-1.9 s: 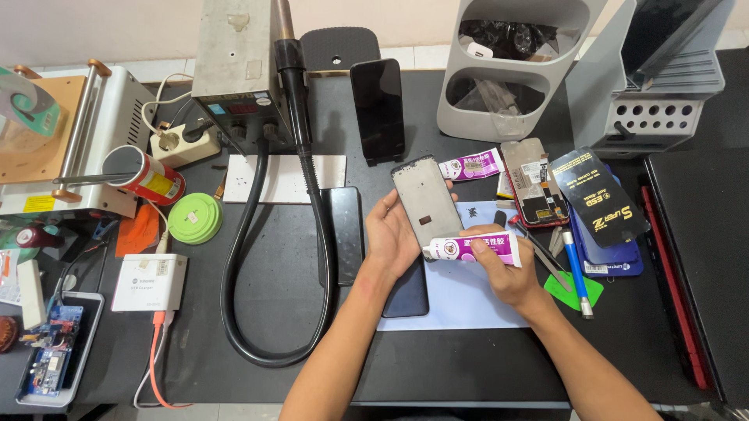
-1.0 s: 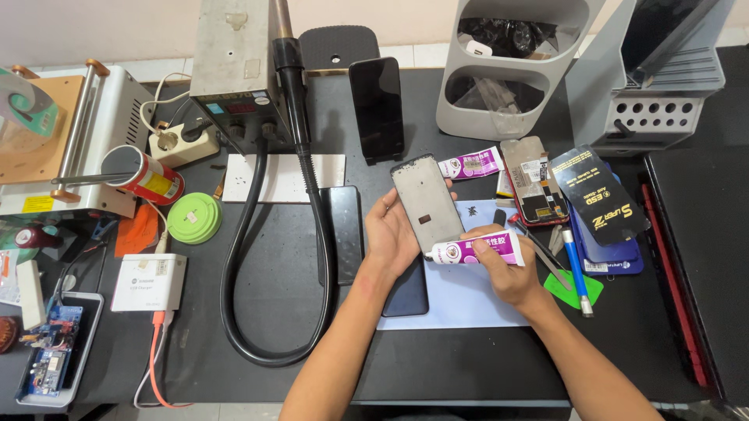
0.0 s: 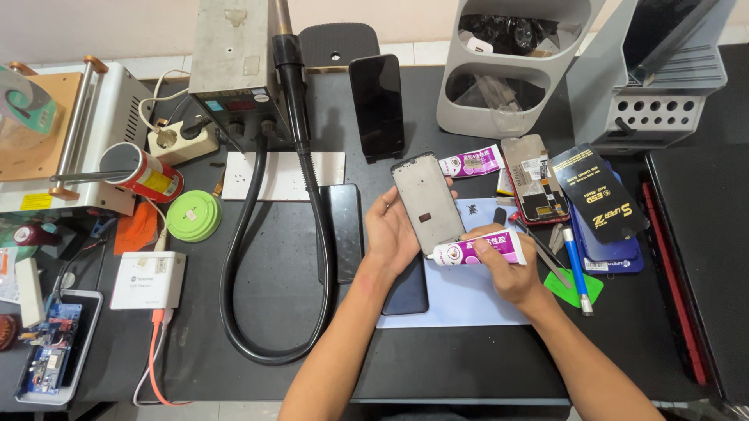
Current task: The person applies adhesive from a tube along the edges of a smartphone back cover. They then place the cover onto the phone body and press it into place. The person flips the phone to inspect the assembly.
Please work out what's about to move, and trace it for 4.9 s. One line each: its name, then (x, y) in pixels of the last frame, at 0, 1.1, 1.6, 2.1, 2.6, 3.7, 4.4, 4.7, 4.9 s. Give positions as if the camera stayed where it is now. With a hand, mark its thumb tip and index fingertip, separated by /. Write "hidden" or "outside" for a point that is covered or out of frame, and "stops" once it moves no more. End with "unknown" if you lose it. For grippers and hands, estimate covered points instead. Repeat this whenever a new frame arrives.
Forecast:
purple and white glue tube: (477, 250) (478, 251) (477, 252) (476, 253) (476, 253) (479, 252) (486, 248) (492, 246) (512, 232)
right hand: (478, 243)/(468, 239) (479, 244)/(466, 241) (478, 245)/(467, 242) (475, 246)/(464, 242) (476, 244)/(466, 242) (479, 243)/(470, 242) (488, 239)/(477, 241) (494, 237)/(484, 237) (516, 219)/(505, 222)

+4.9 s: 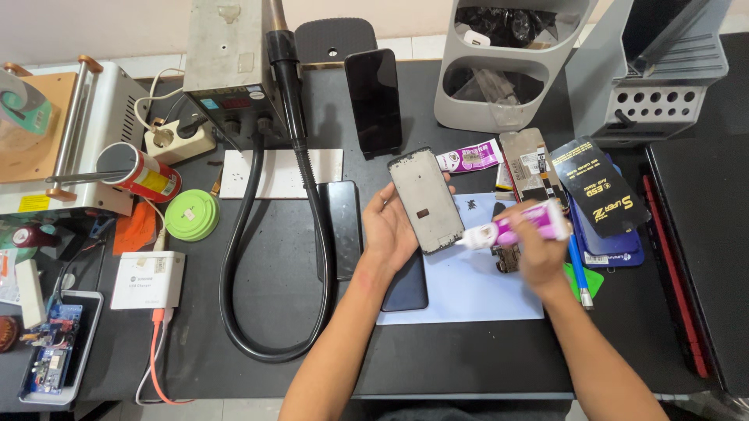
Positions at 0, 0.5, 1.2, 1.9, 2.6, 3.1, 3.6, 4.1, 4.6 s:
gray phone frame: (426, 200) (389, 189) (381, 190) (351, 181) (372, 185) (372, 187) (393, 196) (407, 202) (412, 205)
purple and white glue tube: (513, 227) (511, 218) (471, 254) (457, 269) (461, 274) stops
left hand: (393, 183)/(433, 166) (353, 173)/(393, 152) (348, 174)/(386, 156) (308, 167)/(350, 145) (333, 165)/(374, 148) (333, 164)/(373, 146) (357, 174)/(392, 156) (376, 179)/(413, 167) (382, 182)/(420, 171)
right hand: (516, 214)/(506, 217) (519, 185)/(498, 199) (444, 243)/(451, 231) (428, 264)/(448, 227) (381, 315)/(385, 267) (530, 186)/(539, 188) (509, 200)/(552, 171) (505, 198)/(534, 176) (532, 174)/(553, 148)

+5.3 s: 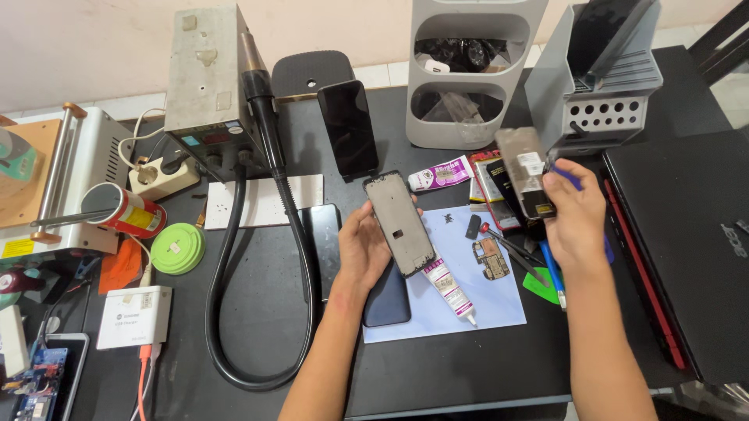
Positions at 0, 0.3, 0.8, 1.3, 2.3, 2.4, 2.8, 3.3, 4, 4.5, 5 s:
gray phone frame: (400, 223) (404, 227) (409, 229) (408, 225) (414, 223) (414, 224) (417, 224) (415, 224) (412, 226) hidden hidden
phone screen panel: (527, 173) (512, 187) (478, 200) (451, 223) (442, 229) (441, 230) (439, 229) (438, 230) (433, 229) (433, 232) (424, 231)
black Super Z card: (504, 184) (513, 189) (530, 199) stops
left hand: (368, 201)/(404, 189) (374, 207)/(404, 191) (382, 219)/(407, 198) (386, 221)/(398, 187) (407, 235)/(419, 197) (408, 233)/(422, 198) (414, 239)/(422, 198) (412, 238)/(421, 196) (411, 240)/(417, 196) (411, 241)/(418, 195) (396, 229)/(412, 192)
right hand: (549, 180)/(558, 167) (518, 193)/(509, 173) (488, 221)/(485, 190) (450, 256)/(458, 213) (439, 259)/(448, 217) (439, 259)/(447, 218) (438, 259)/(447, 217) (436, 261)/(445, 220) (434, 261)/(439, 220) (433, 261)/(438, 223) (454, 246)/(447, 225)

